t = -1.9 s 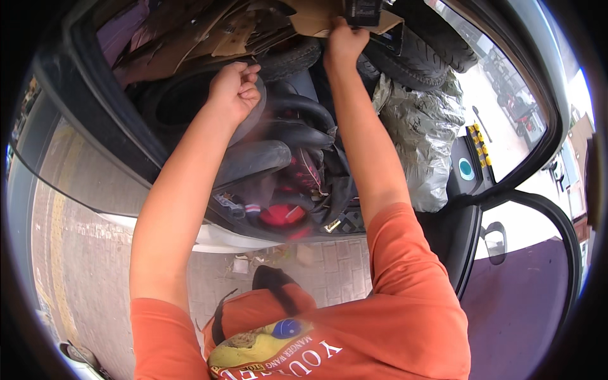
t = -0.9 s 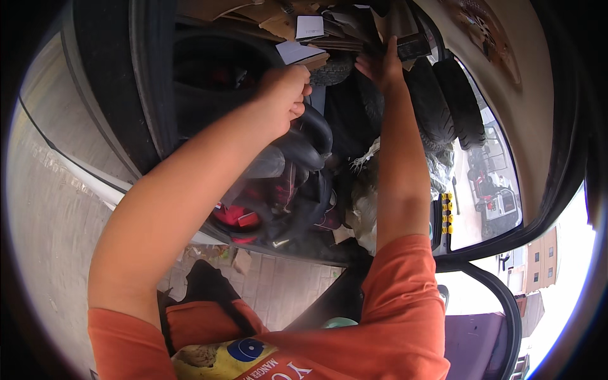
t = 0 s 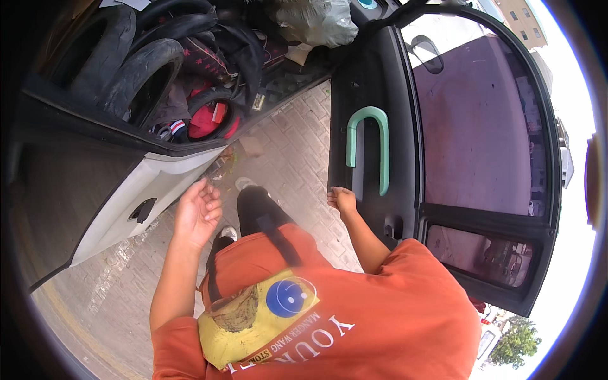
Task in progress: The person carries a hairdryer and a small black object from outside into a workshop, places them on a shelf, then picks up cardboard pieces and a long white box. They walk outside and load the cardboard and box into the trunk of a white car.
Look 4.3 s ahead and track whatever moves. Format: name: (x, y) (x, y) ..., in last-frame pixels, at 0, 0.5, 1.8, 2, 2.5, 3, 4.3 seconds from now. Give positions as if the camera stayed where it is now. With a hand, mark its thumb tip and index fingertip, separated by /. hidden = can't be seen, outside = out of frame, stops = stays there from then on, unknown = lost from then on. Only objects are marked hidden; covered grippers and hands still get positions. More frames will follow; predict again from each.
white car door with tinted window: (423, 147) (428, 176) (231, 51) (231, 51) (231, 51) (231, 51) hidden
left hand: (203, 181)/(206, 191) (208, 255)/(210, 266) (195, 250)/(200, 253) (230, 213)/(233, 217) (382, 163)/(382, 168) (437, 106)/(437, 109) (454, 20)/(454, 23)
right hand: (335, 188)/(330, 189) (413, 265)/(424, 259) (355, 296)/(351, 296) (346, 296)/(341, 297) (403, 202)/(400, 200) (430, 181)/(426, 182) (448, 25)/(447, 23)

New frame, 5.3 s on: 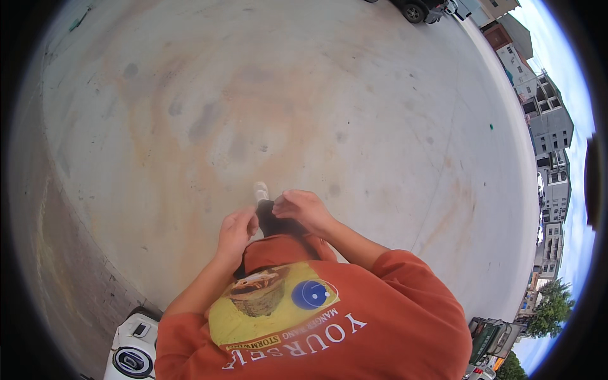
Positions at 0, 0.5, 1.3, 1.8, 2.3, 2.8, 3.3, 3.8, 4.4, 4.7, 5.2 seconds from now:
left hand: (249, 209)/(252, 225) (201, 44)/(201, 43) outside outside outside outside outside outside (124, 0)/outside (123, 3)/(122, 3) (121, 7)/(121, 6)
right hand: (287, 192)/(278, 200) (193, 52)/(184, 57) outside outside outside outside outside outside (114, 28)/(113, 30) (115, 35)/(112, 37) (116, 35)/(114, 37)

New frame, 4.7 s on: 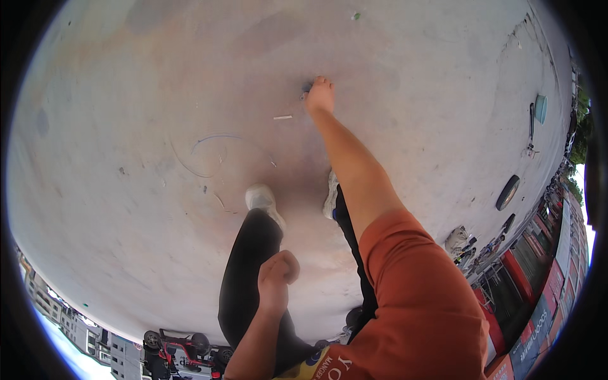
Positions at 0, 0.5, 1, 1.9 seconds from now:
small gray metal piece: (308, 88) hidden hidden (507, 276)
left hand: (286, 271)/(293, 274) (294, 239)/(299, 251) (312, 282)/(317, 287) (578, 244)/(574, 244)
right hand: (307, 94)/(316, 82) (299, 97)/(306, 85) (343, 171)/(342, 169) (503, 271)/(502, 269)

